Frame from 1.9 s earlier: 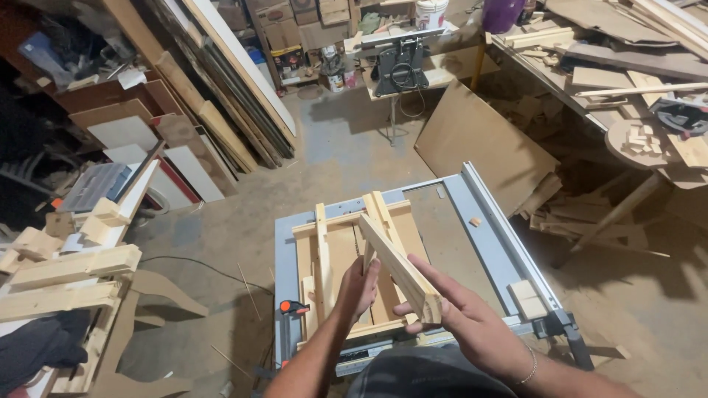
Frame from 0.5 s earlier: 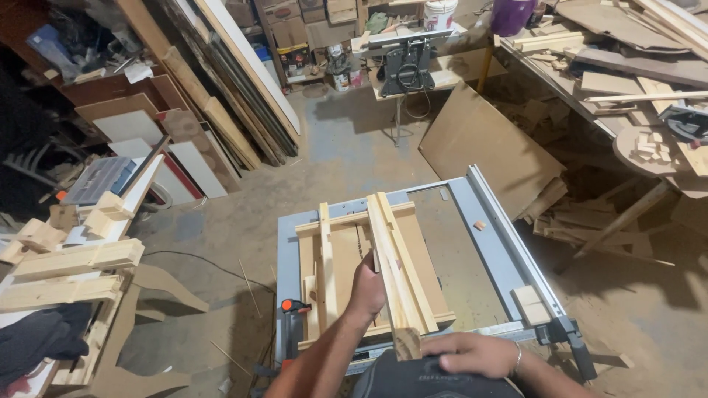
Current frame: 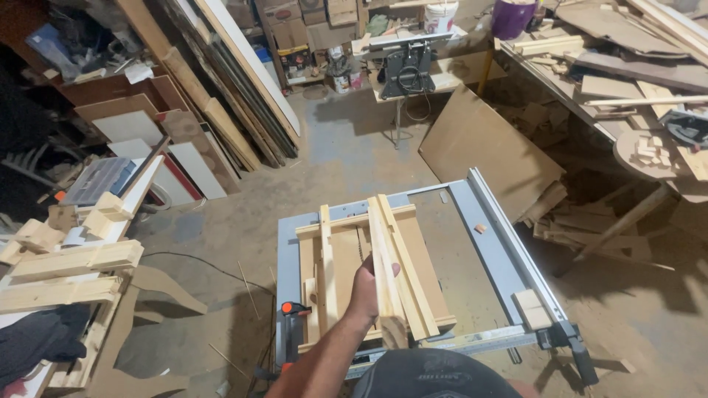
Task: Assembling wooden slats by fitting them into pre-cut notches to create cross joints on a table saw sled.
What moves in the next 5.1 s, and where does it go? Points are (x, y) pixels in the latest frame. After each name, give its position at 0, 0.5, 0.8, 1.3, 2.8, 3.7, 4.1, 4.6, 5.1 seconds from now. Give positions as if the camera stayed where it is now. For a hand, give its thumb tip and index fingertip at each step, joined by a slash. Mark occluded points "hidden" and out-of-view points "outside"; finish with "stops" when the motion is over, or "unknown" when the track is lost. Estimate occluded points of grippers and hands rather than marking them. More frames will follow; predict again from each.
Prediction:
short wooden crosspiece: (367, 247) (358, 231) (309, 195) (329, 232) (369, 250) (375, 270) (341, 237) (366, 248) (374, 247)
long notched wooden slat: (383, 265) (428, 253) (344, 186) (360, 230) (406, 237) (417, 272) (452, 248) (465, 242) (446, 251)
left hand: (394, 267)/(383, 247) (363, 243)/(364, 248) (316, 205)/(296, 200) (337, 242)/(319, 233) (380, 257)/(363, 255) (387, 275)/(371, 262) (358, 240)/(349, 234) (362, 255)/(355, 242) (370, 257)/(362, 242)
right hand: (478, 376)/(477, 374) (496, 312)/(465, 301) (468, 329)/(463, 325) (452, 339)/(445, 336) (437, 293)/(452, 261) (465, 336)/(465, 342) (458, 300)/(454, 299) (460, 268)/(463, 259) (443, 285)/(447, 256)

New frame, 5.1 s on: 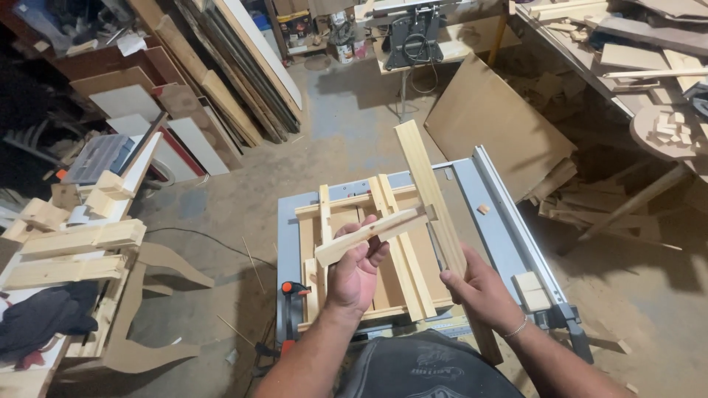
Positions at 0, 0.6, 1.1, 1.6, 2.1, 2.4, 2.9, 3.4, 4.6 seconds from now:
short wooden crosspiece: (371, 234) (408, 255) (406, 291) (410, 295) (417, 304) (420, 310) (419, 314) (423, 318) (421, 325)
long notched wooden slat: (446, 238) (480, 249) (453, 283) (462, 298) (470, 312) (470, 317) (471, 321) (477, 318) (470, 322)
left hand: (365, 245)/(358, 229) (392, 288)/(405, 247) (422, 290)/(414, 304) (417, 297)/(409, 314) (427, 305)/(418, 324) (428, 312)/(419, 330) (429, 318)/(419, 339) (429, 322)/(419, 342) (428, 330)/(419, 350)
right hand: (442, 274)/(447, 242) (457, 236)/(458, 252) (426, 271)/(424, 258) (443, 290)/(432, 272) (447, 300)/(436, 286) (445, 310)/(434, 294) (445, 316)/(440, 298) (448, 330)/(445, 297) (439, 340)/(437, 308)

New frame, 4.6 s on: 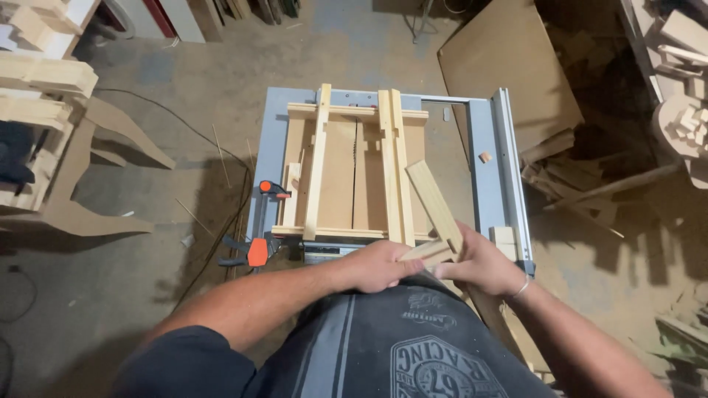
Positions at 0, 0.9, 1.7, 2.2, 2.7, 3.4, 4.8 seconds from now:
short wooden crosspiece: (416, 256) (411, 251) (409, 243) (402, 236) (394, 203) (340, 185) (349, 205)
long notched wooden slat: (462, 263) (512, 242) (553, 217) (584, 195) hidden (390, 177) (429, 193)
left hand: (423, 263)/(407, 279) (428, 259)/(405, 274) (423, 248)/(401, 263) (420, 243)/(396, 260) (398, 220)/(381, 209) (344, 186)/(341, 204) (357, 219)/(334, 226)
right hand: (428, 273)/(432, 243) (433, 239)/(434, 224) (430, 231)/(432, 225) (419, 224)/(423, 226) (434, 189)/(431, 194) (469, 318)/(418, 293) (446, 253)/(473, 217)

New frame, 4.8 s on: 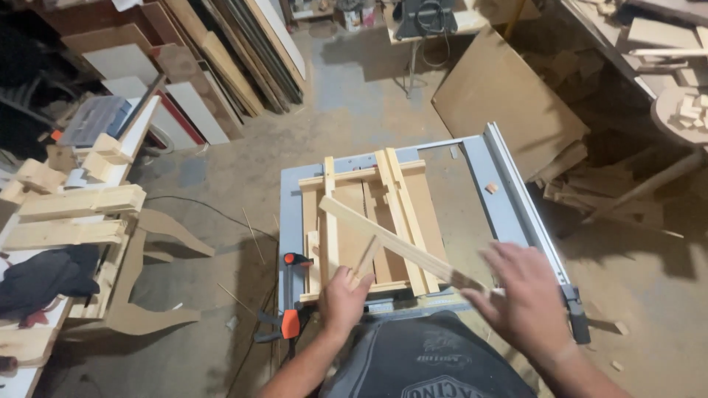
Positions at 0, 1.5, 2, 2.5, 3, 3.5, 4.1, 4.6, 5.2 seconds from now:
short wooden crosspiece: (363, 263) (326, 236) (326, 293) (317, 294) (306, 284) (343, 264) (351, 267) (353, 269) (343, 263)
long notched wooden slat: (400, 248) (410, 213) (428, 213) stops
long notched wooden slat: (413, 217) (413, 217) (413, 217) (389, 218) (385, 225) (357, 266) (363, 273) (357, 280) (333, 285)
left hand: (373, 275)/(353, 286) (339, 246)/(325, 256) (336, 306)/(325, 320) (324, 307)/(318, 305) (311, 298)/(299, 290) (339, 281)/(329, 262) (346, 283)/(338, 265) (348, 286)/(335, 270) (340, 280)/(324, 266)
right hand: (459, 294)/(477, 254) (446, 257)/(429, 259) (418, 231)/(429, 217) (399, 230)/(408, 224) (397, 248)/(407, 243) (384, 287)/(384, 247) (395, 296)/(395, 251) (389, 296)/(393, 251) (369, 297)/(373, 248)

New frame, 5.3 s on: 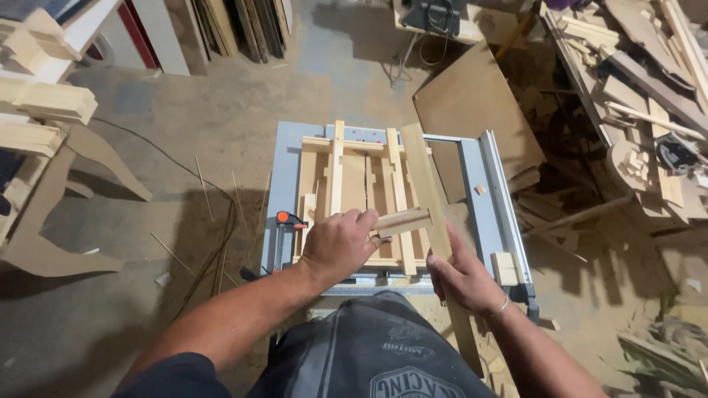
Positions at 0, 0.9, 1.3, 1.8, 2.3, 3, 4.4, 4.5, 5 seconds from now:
short wooden crosspiece: (393, 223) (330, 199) (345, 199) (345, 197) (331, 202) (257, 227) (329, 222) (334, 221) (345, 225)
long notched wooden slat: (439, 235) (351, 211) (382, 211) (383, 208) (383, 208) (314, 218) (364, 190) stops
long notched wooden slat: (399, 199) (399, 199) (399, 199) (399, 199) (399, 199) (399, 199) (374, 224) (378, 223) (389, 226)
left hand: (386, 239)/(371, 225) (340, 203)/(340, 198) (350, 205)/(351, 218) (350, 205)/(350, 219) (333, 216)/(314, 213) (257, 236)/(240, 240) (330, 238)/(310, 232) (335, 238)/(315, 232) (345, 242)/(326, 229)
right hand: (427, 258)/(430, 213) (475, 388)/(419, 286) (462, 356)/(410, 278) (467, 304)/(418, 260) (408, 282)/(415, 239) (354, 280)/(357, 275) (400, 271)/(392, 240) (405, 271)/(398, 239) (416, 277)/(410, 244)

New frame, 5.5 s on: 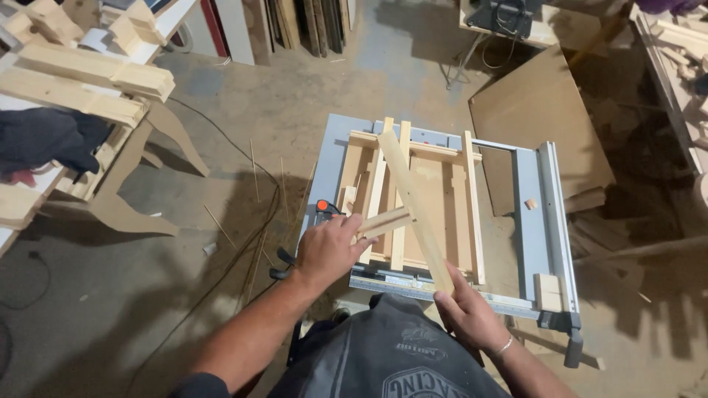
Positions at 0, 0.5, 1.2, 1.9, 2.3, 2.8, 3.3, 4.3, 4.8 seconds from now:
short wooden crosspiece: (379, 224) (387, 222) (403, 258) (415, 258) (408, 272) (406, 266) (436, 279) (311, 221) (345, 245)
long notched wooden slat: (426, 234) (435, 237) (454, 276) (460, 268) (429, 280) (437, 264) (489, 295) (435, 210) (414, 190)
left hand: (375, 241)/(357, 226) (383, 237)/(363, 229) (386, 270)/(385, 260) (426, 283)/(409, 257) (425, 268)/(403, 276) (426, 284)/(401, 270) (405, 257)/(409, 251) (322, 248)/(314, 249) (353, 272)/(349, 269)
right hand: (437, 293)/(438, 259) (433, 294)/(441, 256) (427, 279)/(424, 258) (434, 270)/(431, 250) (412, 287)/(420, 272) (415, 275)/(420, 245) (448, 247)/(467, 229) (425, 214)/(425, 219) (406, 195)/(421, 187)

